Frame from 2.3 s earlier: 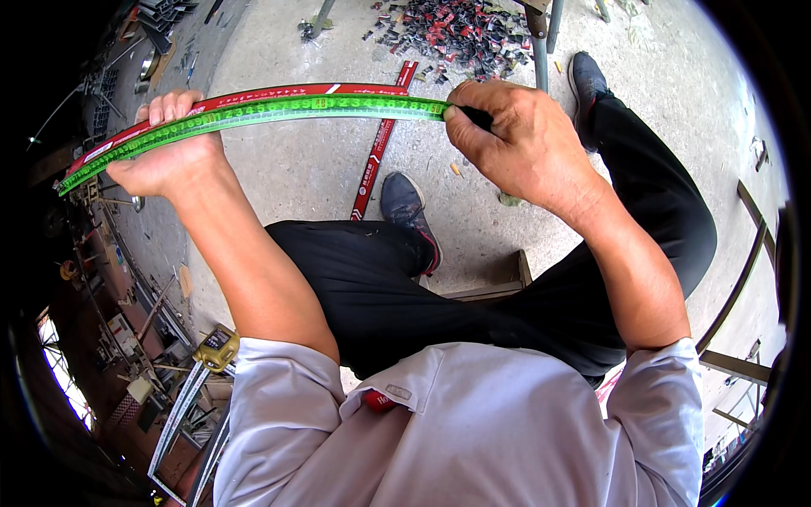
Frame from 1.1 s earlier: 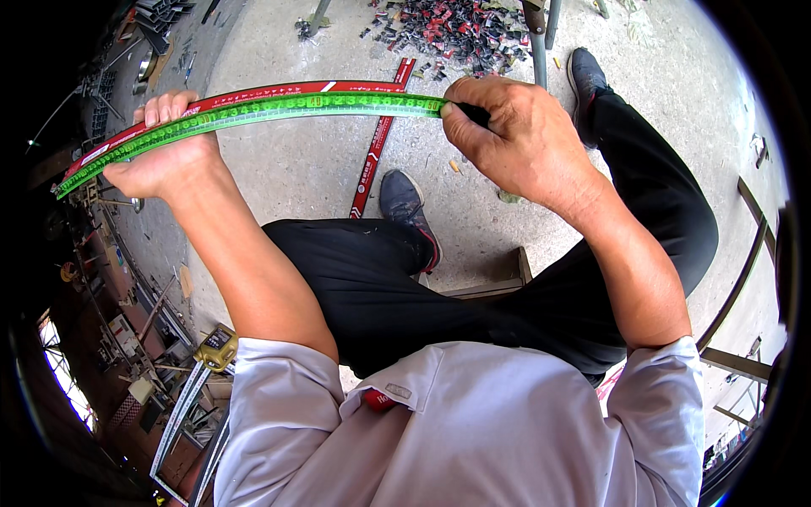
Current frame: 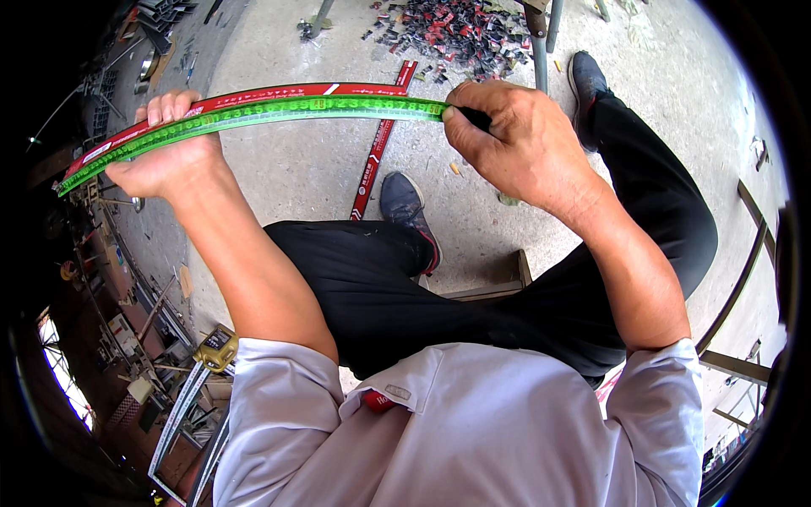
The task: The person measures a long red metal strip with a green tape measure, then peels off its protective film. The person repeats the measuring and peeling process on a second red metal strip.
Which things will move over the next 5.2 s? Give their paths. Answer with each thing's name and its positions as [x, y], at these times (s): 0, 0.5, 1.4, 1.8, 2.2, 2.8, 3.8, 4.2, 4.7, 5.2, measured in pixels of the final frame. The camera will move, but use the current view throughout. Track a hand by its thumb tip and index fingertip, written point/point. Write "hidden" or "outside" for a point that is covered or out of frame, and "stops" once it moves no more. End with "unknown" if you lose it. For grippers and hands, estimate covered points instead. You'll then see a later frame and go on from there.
green tape measure: [261, 109] [245, 79] [400, 67] [409, 62] [400, 39] outside [271, 2] [270, 11] [255, 35] [254, 42]
red-filmed dark metal strip: [229, 99] [225, 112] [329, 133] [346, 149] stops
red-filmed dark metal strip: [379, 144] [379, 144] [379, 144] [381, 135] [355, 108] [220, 45] [198, 43] [199, 52] [225, 55] [233, 44]
left hand: [105, 162]/[142, 126] [109, 145]/[148, 110] [359, 144]/[340, 140] [394, 154]/[376, 146] [359, 146]/[350, 137] [215, 14]/[239, 20] [191, 33]/[232, 9] [187, 39]/[227, 14] [170, 58]/[199, 27] [159, 59]/[182, 33]
right hand: [453, 119]/[450, 112] [459, 115]/[460, 117] [506, 128]/[509, 135] [507, 126]/[512, 134] [499, 113]/[502, 124] [446, 77]/[446, 90] [472, 101]/[474, 111] [473, 103]/[477, 112] [464, 96]/[470, 99] [462, 89]/[466, 90]

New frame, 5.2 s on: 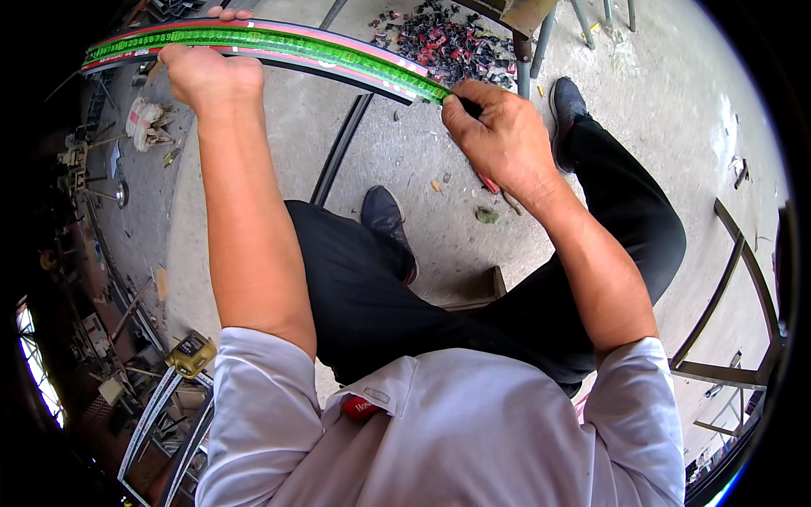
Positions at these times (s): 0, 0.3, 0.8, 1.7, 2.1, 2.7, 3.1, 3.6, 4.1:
left hand: [175, 43]/[201, 22] [172, 48]/[195, 27] [163, 58]/[185, 32] [162, 62]/[181, 38] stops
right hand: [450, 102]/[453, 105] [449, 99]/[458, 98] [462, 84]/[471, 87] stops

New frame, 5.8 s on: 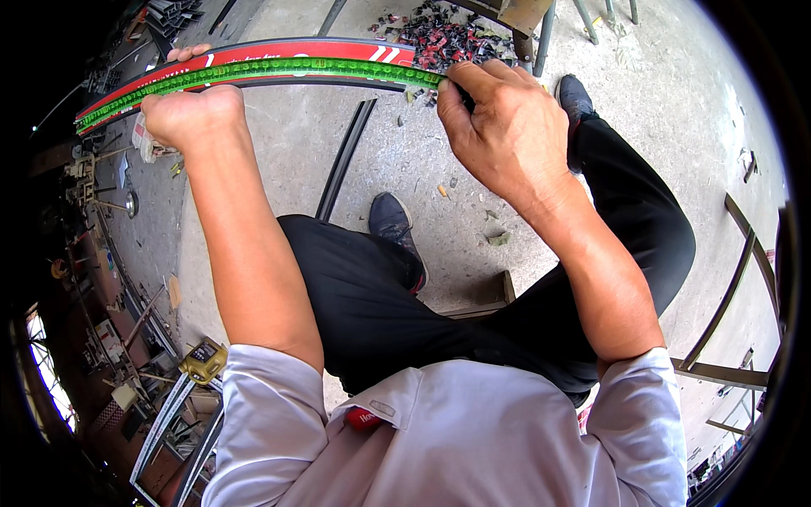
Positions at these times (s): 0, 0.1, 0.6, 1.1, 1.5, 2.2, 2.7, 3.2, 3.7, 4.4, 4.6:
green tape measure: [258, 67] [258, 67] [257, 69] [255, 69] [245, 71] [247, 74] [246, 75] [243, 78] [327, 26] [377, 129] [338, 76]
red-filmed dark metal strip: [238, 63] [238, 63] [237, 64] [234, 64] [232, 66] [233, 68] [232, 69] [229, 72] [221, 84] [218, 98] [213, 101]
left hand: [156, 90]/[170, 64] [155, 89]/[169, 64] [156, 89]/[169, 63] [154, 92]/[170, 63] [155, 97]/[173, 64] [156, 96]/[173, 66] [156, 96]/[173, 63] [153, 102]/[172, 67] [153, 110]/[169, 83] [151, 123]/[158, 101] [147, 126]/[162, 100]
right hand: [455, 87]/[462, 91] [454, 87]/[462, 91] [454, 88]/[461, 92] [453, 87]/[461, 92] [449, 89]/[457, 90] [449, 89]/[456, 93] [446, 95]/[457, 101] [439, 96]/[450, 102] [447, 93]/[453, 98] [471, 176]/[474, 178] [457, 148]/[460, 151]

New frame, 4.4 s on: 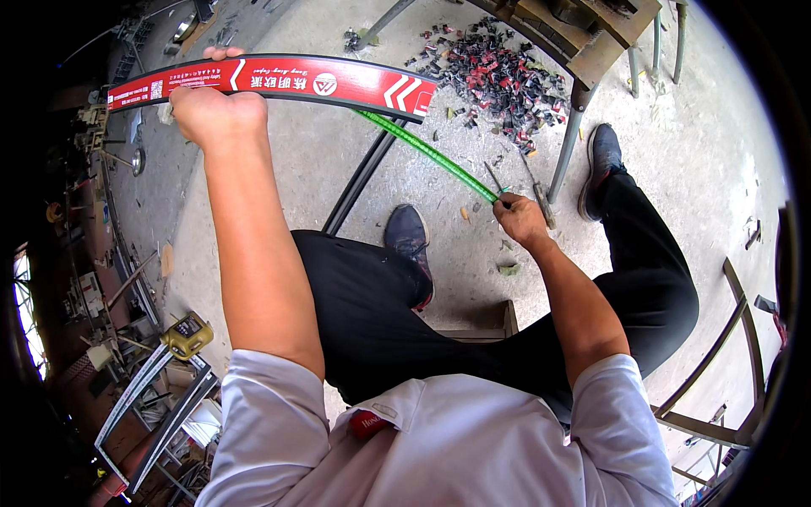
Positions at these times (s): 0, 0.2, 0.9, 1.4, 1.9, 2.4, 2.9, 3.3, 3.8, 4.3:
green tape measure: [412, 139] [386, 78] [298, 36] [312, 24] [324, 44] [330, 48] [328, 49] [328, 50] [326, 55] [327, 58]
red-filmed dark metal strip: [262, 75] [257, 77] [268, 53] [281, 37] [299, 40] [301, 42] [299, 43] stops
left hand: [183, 86]/[196, 63] [180, 89]/[201, 63] [217, 49]/[254, 25] [231, 36]/[278, 15] [217, 40]/[261, 10] [207, 44]/[254, 11] [207, 45]/[251, 14] [205, 46]/[252, 13] [203, 48]/[245, 15] [215, 41]/[243, 16]
right hand: [496, 204]/[497, 207] [490, 177]/[491, 179] [481, 149]/[482, 157] [496, 150]/[498, 156] [506, 146]/[508, 143] [509, 142]/[512, 145] [508, 140]/[511, 144] stops

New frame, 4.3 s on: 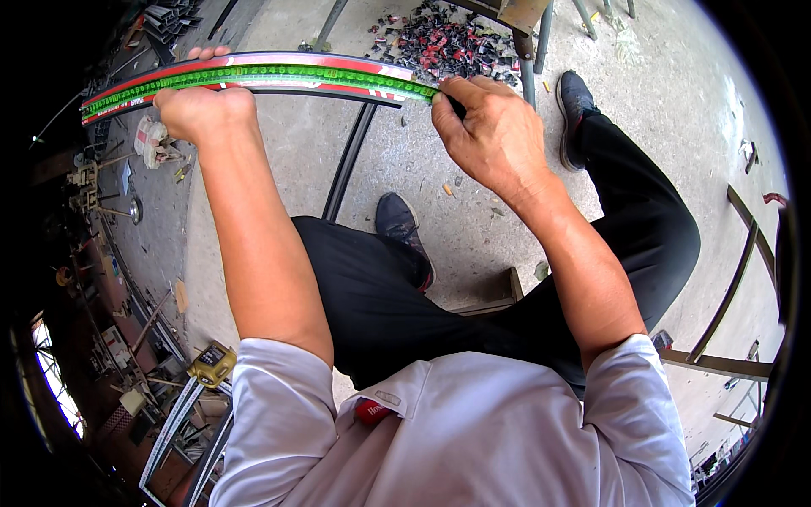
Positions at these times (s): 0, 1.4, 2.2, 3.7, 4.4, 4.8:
green tape measure: [262, 75] [259, 75] [257, 76] [238, 91] [394, 122] [381, 162]
red-filmed dark metal strip: [242, 72] [239, 73] [238, 73] [225, 89] [224, 105] [228, 101]
left hand: [171, 86]/[189, 58] [164, 96]/[187, 62] [161, 99]/[187, 62] [160, 111]/[176, 82] [155, 127]/[167, 108] [161, 119]/[172, 101]
right hand: [443, 99]/[450, 101] [440, 100]/[447, 100] [439, 100]/[445, 100] [415, 105]/[424, 107] [460, 154]/[464, 156] [473, 184]/[478, 185]

